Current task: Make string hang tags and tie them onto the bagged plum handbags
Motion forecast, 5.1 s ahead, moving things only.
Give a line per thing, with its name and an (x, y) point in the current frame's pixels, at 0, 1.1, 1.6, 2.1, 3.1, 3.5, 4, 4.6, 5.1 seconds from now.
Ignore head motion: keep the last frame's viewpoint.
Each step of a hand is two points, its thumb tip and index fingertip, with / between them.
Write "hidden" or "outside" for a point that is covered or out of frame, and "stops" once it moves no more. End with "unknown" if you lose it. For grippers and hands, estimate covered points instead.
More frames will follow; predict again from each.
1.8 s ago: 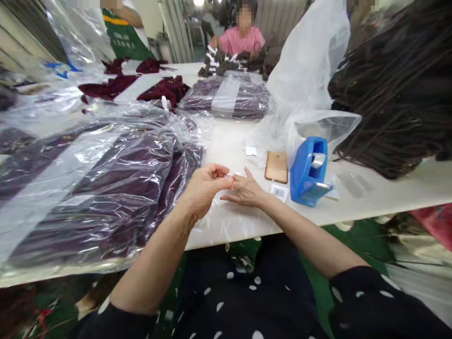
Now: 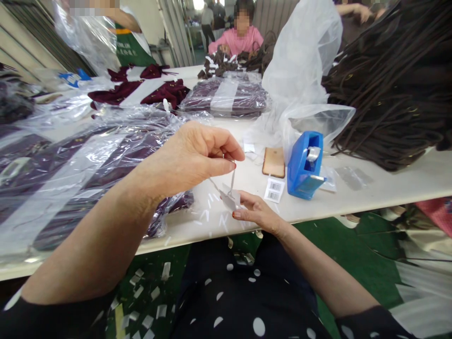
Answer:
white hang tag set with string: (230, 199) (239, 194) (238, 191) (234, 192) (225, 195) (221, 201) (236, 183) (248, 165) (254, 158)
left hand: (224, 160)/(236, 144) (226, 165)/(231, 160) (226, 166)/(229, 157) (232, 161)/(233, 152) (235, 169)/(237, 163) (234, 168)/(234, 162) (227, 171)/(227, 171) (239, 175)/(236, 176) (243, 168)/(237, 164)
right hand: (233, 214)/(223, 197) (242, 196)/(234, 202) (235, 207)/(235, 202) (245, 194)/(238, 206) (239, 191)/(229, 189) (232, 193)/(228, 193) (248, 183)/(237, 176) (260, 171)/(244, 165) (260, 171)/(247, 166)

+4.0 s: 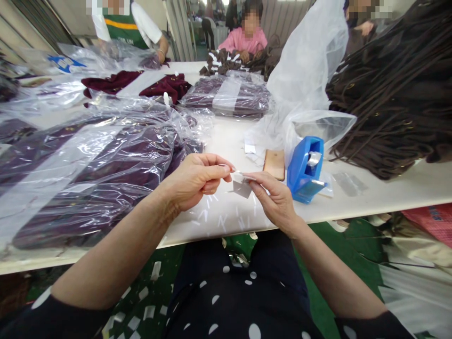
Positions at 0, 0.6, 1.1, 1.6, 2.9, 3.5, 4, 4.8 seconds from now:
white hang tag set with string: (242, 185) (256, 167) (262, 160) (265, 166) (242, 217) (220, 209) (223, 198) (236, 197)
left hand: (234, 172)/(234, 171) (247, 177)/(242, 177) (251, 170)/(244, 165) (250, 175)/(250, 178) (245, 144)/(246, 145) (240, 138)/(238, 139) (241, 138)/(238, 137) (216, 135)/(214, 136)
right hand: (253, 185)/(242, 177) (266, 174)/(251, 166) (267, 173)/(255, 168) (260, 179)/(250, 173) (249, 204)/(236, 194) (232, 220)/(222, 201) (238, 197)/(222, 181) (240, 204)/(233, 188)

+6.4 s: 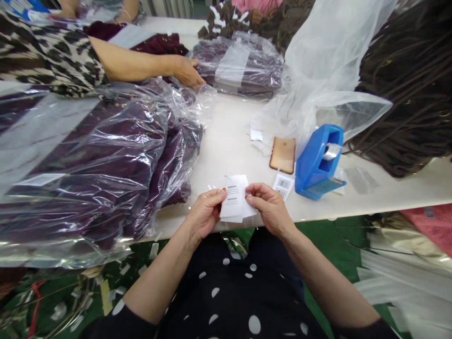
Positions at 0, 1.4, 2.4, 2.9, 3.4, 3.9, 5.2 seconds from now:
white hang tag set with string: (235, 198) (228, 210) (234, 218) (241, 219) (243, 215) (241, 218) (246, 223)
right hand: (247, 199)/(247, 192) (256, 203)/(254, 206) (262, 206)/(260, 212) (260, 203)/(262, 209) (264, 203)/(264, 210) (250, 217)/(250, 216) (262, 214)/(261, 211)

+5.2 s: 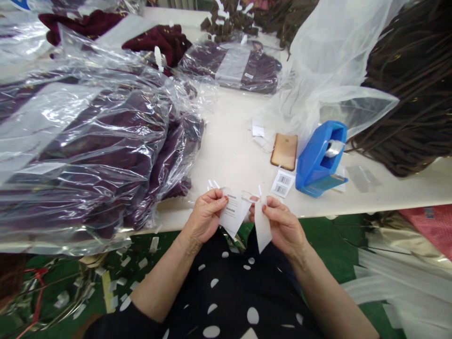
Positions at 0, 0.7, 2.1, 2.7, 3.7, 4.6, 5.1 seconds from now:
white hang tag set with string: (245, 217) (245, 212) (261, 229) (256, 215) (266, 214) (260, 242) (277, 238)
left hand: (232, 200)/(225, 199) (241, 207)/(237, 209) (265, 186)/(258, 190) (262, 187)/(270, 179) (283, 173)/(294, 169) (272, 179)/(287, 179) (276, 200)/(298, 203)
right hand: (262, 208)/(261, 206) (251, 213)/(251, 207) (261, 224)/(261, 223) (259, 212)/(259, 209) (263, 210)/(268, 195) (265, 216)/(269, 216) (256, 212)/(254, 210)

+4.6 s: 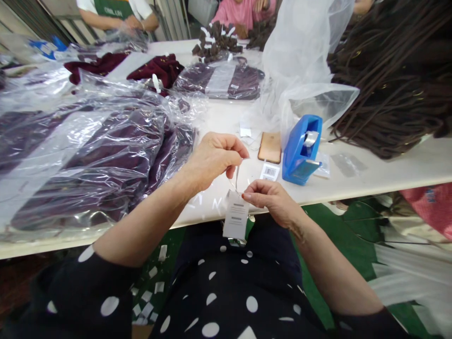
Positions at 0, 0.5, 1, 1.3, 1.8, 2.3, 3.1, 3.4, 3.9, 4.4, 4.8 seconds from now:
white hang tag set with string: (236, 217) (250, 212) (228, 209) (220, 198) (229, 211) (234, 214) (233, 212) (230, 205) (221, 202) stops
left hand: (240, 163)/(249, 161) (240, 177)/(254, 175) (245, 179)/(257, 176) (246, 172)/(257, 169) (253, 169)/(265, 165) (236, 152)/(238, 145) (217, 158)/(217, 156) (218, 185)/(217, 200) (224, 188)/(233, 192) (228, 188)/(233, 186) (231, 187)/(234, 188)
right hand: (242, 197)/(249, 199) (237, 196)/(237, 196) (227, 198)/(223, 195) (242, 221)/(229, 189) (235, 234)/(220, 204) (229, 210)/(222, 211) (221, 205)/(219, 213) (220, 205)/(218, 208) (227, 221)/(221, 214) (225, 233)/(216, 179) (226, 228)/(215, 175)

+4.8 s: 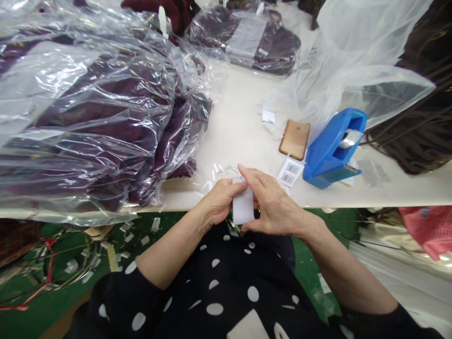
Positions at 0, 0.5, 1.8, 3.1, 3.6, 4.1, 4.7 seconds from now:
white hang tag set with string: (243, 201) (244, 198) (243, 210) (241, 173) (242, 177) (244, 165) (244, 165)
barcode sticker sheet: (290, 172) (290, 172) (290, 172) (290, 172) (290, 172) (290, 171) (265, 171)
left hand: (256, 184)/(257, 185) (253, 182)/(256, 181) (255, 201)/(254, 202) (248, 185)/(250, 186) (240, 180)/(242, 182) (238, 181)/(242, 182) (261, 179)/(261, 177)
right hand: (242, 228)/(240, 168) (242, 223)/(243, 165) (245, 166)/(246, 165) (245, 157)/(246, 161) (241, 161)/(241, 166) (292, 176)/(302, 170) (272, 176)/(272, 168)

